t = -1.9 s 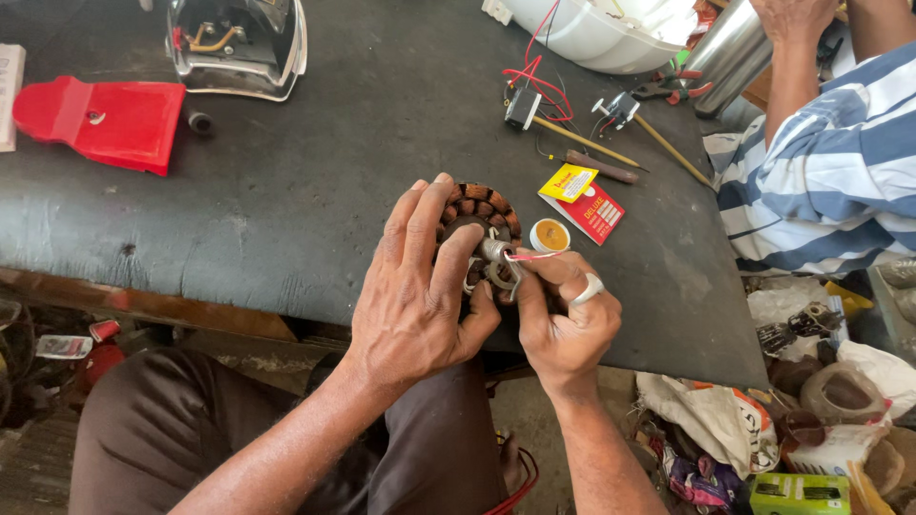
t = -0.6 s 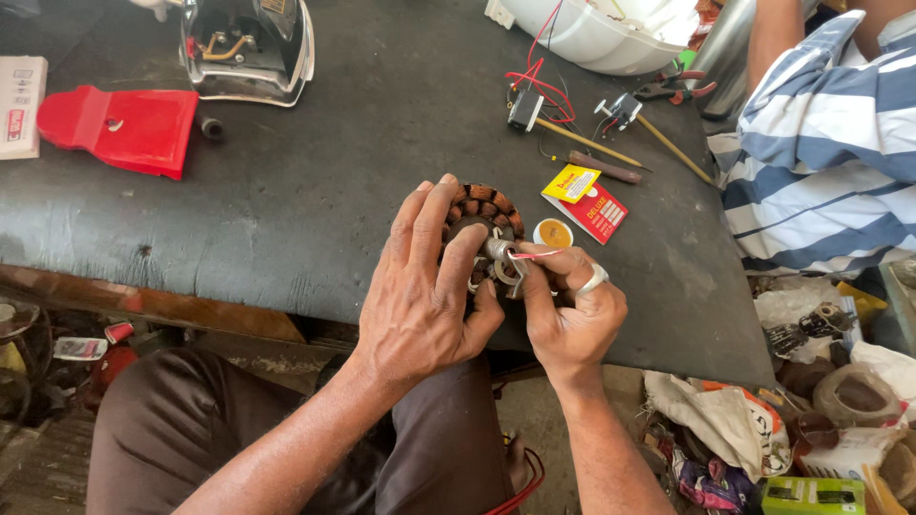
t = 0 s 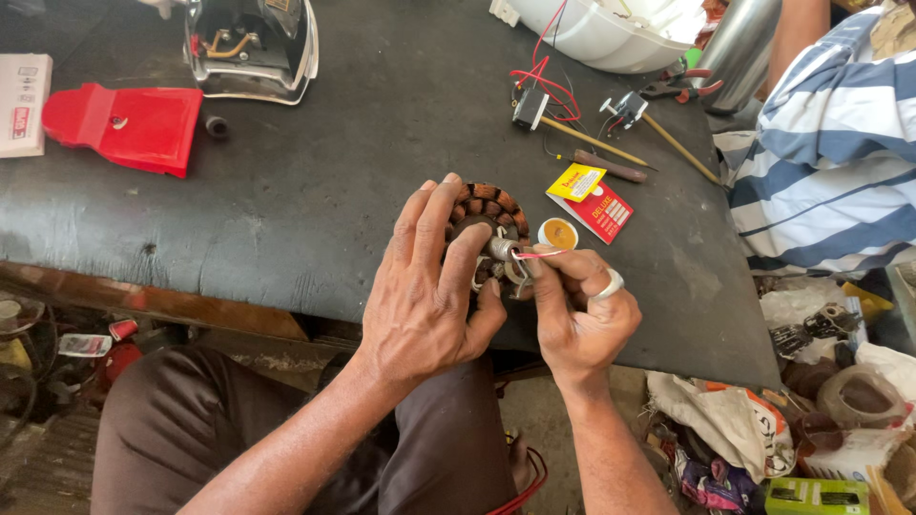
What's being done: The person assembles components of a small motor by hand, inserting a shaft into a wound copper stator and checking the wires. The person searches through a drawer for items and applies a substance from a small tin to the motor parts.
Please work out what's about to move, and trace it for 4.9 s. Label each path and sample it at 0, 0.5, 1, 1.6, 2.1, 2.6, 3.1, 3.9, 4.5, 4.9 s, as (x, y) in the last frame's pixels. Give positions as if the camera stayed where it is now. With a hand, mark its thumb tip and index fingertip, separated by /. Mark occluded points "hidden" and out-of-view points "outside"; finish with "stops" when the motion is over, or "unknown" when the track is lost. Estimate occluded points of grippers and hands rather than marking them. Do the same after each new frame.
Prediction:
small coil of solder wire: (517, 272) (514, 270) (514, 271) (514, 269) (511, 271) (510, 270) (570, 245) (580, 225) (569, 233) (571, 234)
left hand: (490, 285)/(481, 222) (489, 284)/(480, 220) (488, 286)/(481, 223) (488, 288)/(481, 223) (487, 287)/(482, 222) (489, 288)/(484, 222) (491, 287)/(486, 224) (507, 299)/(489, 224) stops
right hand: (535, 260)/(535, 253) (531, 264)/(530, 254) (533, 260)/(534, 255) (532, 257)/(533, 249) (528, 263)/(526, 256) (530, 262)/(531, 255) (584, 245)/(584, 236) (602, 223)/(597, 213) (588, 241)/(573, 227) (588, 243)/(571, 229)

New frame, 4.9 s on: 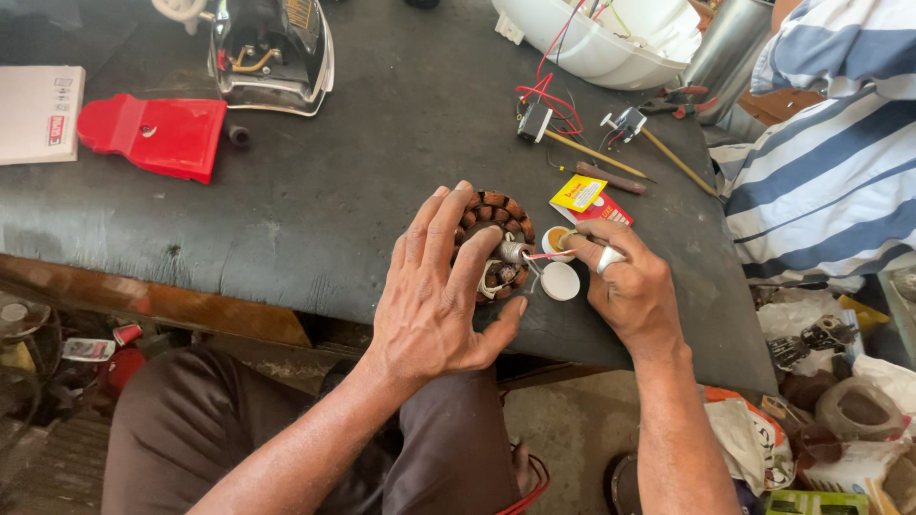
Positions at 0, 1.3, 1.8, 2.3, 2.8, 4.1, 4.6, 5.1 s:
small coil of solder wire: (571, 240) (581, 264) (546, 270) (535, 272) (524, 272) (520, 278) (534, 273) (537, 266)
left hand: (515, 302)/(495, 225) (501, 298)/(487, 227) (496, 293)/(491, 225) (494, 288)/(488, 224) (494, 291)/(488, 226) (491, 288)/(485, 227) stops
right hand: (587, 249)/(571, 235) (597, 267)/(592, 257) (561, 281)/(567, 252) (544, 270)/(552, 258) (536, 262)/(544, 257) (528, 265)/(533, 260) (547, 268)/(552, 259) (548, 264)/(558, 258)

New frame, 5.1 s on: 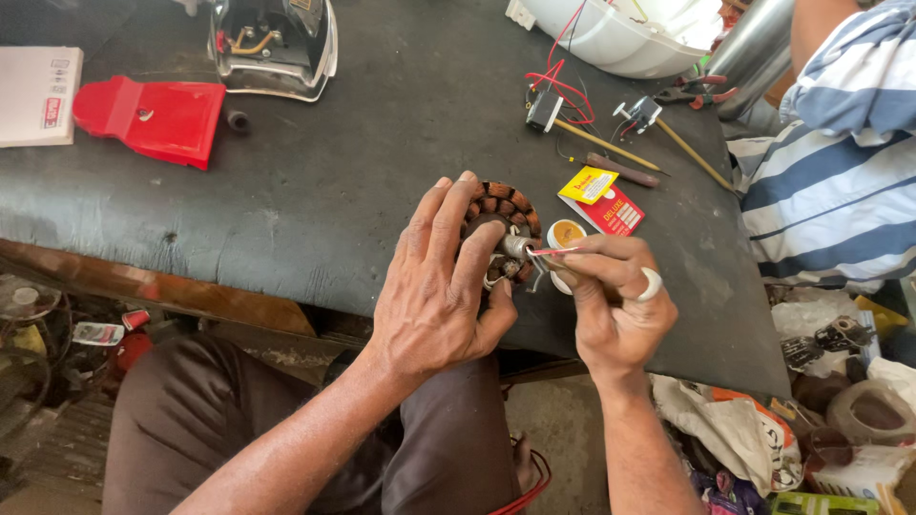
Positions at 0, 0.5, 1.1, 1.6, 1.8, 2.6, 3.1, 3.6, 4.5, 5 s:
small coil of solder wire: (551, 266) (536, 271) (533, 273) (543, 278) (546, 271) (533, 273) stops
right hand: (562, 264)/(574, 259) (540, 267)/(544, 256) (532, 269)/(533, 260) (555, 275)/(557, 266) (562, 271)/(563, 257) (538, 285)/(548, 273) (530, 286)/(523, 278) stops

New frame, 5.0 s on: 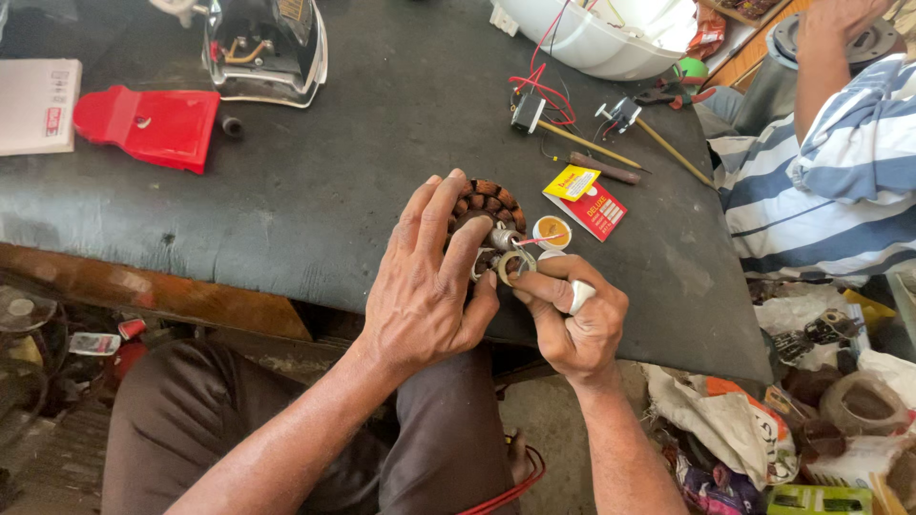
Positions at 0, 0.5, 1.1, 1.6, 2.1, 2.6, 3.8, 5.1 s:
left hand: (489, 278)/(482, 214) (488, 278)/(483, 214) (485, 279)/(481, 216) (487, 279)/(483, 214) (487, 277)/(484, 213) (485, 278)/(481, 215) (482, 291)/(494, 265) (483, 290)/(491, 280)

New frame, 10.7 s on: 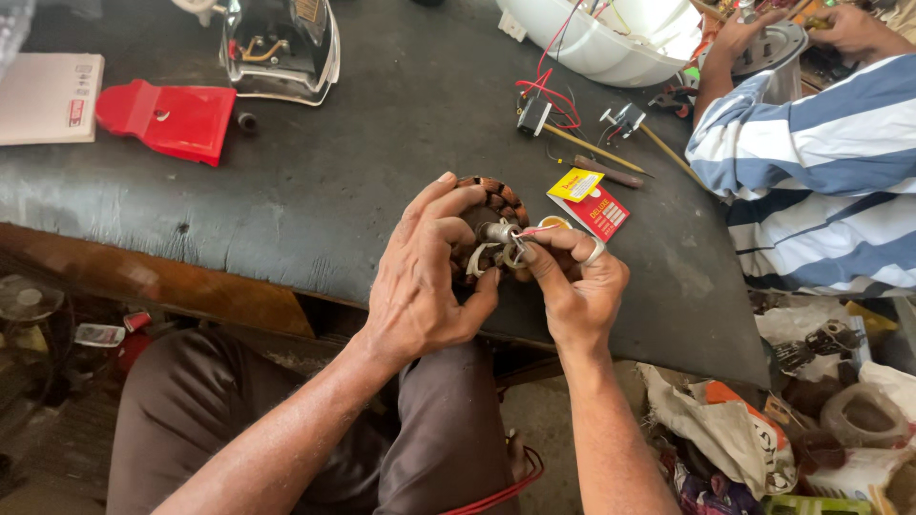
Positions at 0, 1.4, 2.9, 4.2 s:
small coil of solder wire: (515, 255) (513, 255) (609, 260) hidden
round white tin lid: (557, 258) (557, 258) (557, 258) (553, 226)
right hand: (525, 248)/(530, 239) (525, 244)/(529, 234) (579, 255)/(608, 228) (552, 232)/(561, 222)

